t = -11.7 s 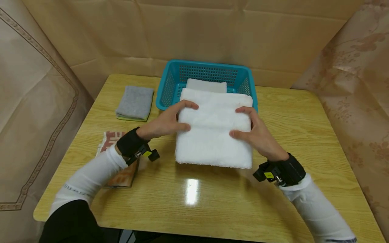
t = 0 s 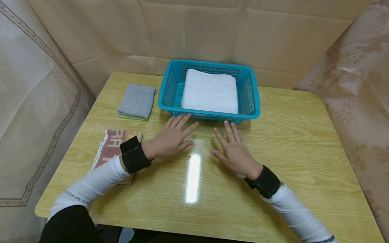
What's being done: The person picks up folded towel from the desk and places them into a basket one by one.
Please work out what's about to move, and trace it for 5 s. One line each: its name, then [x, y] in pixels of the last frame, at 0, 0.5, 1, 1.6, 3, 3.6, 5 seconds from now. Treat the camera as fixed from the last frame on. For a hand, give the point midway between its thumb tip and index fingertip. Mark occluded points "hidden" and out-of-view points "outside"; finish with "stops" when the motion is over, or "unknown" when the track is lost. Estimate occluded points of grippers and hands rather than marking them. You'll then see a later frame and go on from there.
folded orange and red lettered towel: [114, 153] [114, 153] [114, 153] [114, 153] [119, 157] [119, 156] [126, 156]
left hand: [196, 133] [189, 131] [180, 129] [169, 129] [135, 146] [134, 146] [138, 148]

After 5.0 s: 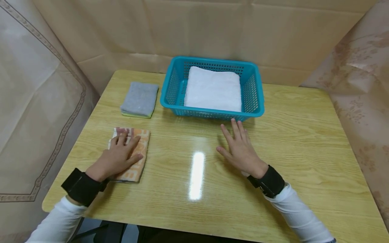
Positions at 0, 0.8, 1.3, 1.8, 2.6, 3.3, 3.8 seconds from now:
folded orange and red lettered towel: [128, 154] [135, 155] [138, 155] [139, 155] [145, 154] [147, 154] [152, 153]
left hand: [141, 146] [148, 146] [151, 147] [153, 147] [157, 146] [159, 146] [165, 146]

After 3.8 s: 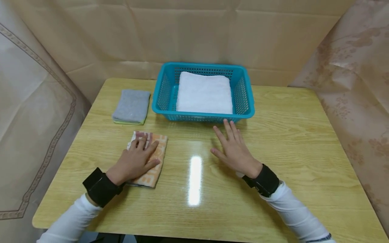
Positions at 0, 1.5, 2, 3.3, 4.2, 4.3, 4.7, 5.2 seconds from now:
folded orange and red lettered towel: [145, 159] [154, 157] [157, 157] [162, 156] [165, 157] stops
left hand: [158, 151] [167, 150] [170, 150] [175, 150] stops

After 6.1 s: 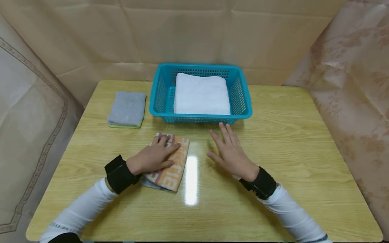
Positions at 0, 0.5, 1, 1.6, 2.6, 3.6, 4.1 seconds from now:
folded orange and red lettered towel: [167, 161] [170, 164] [170, 164] [175, 163] [176, 162] [178, 162] [180, 161]

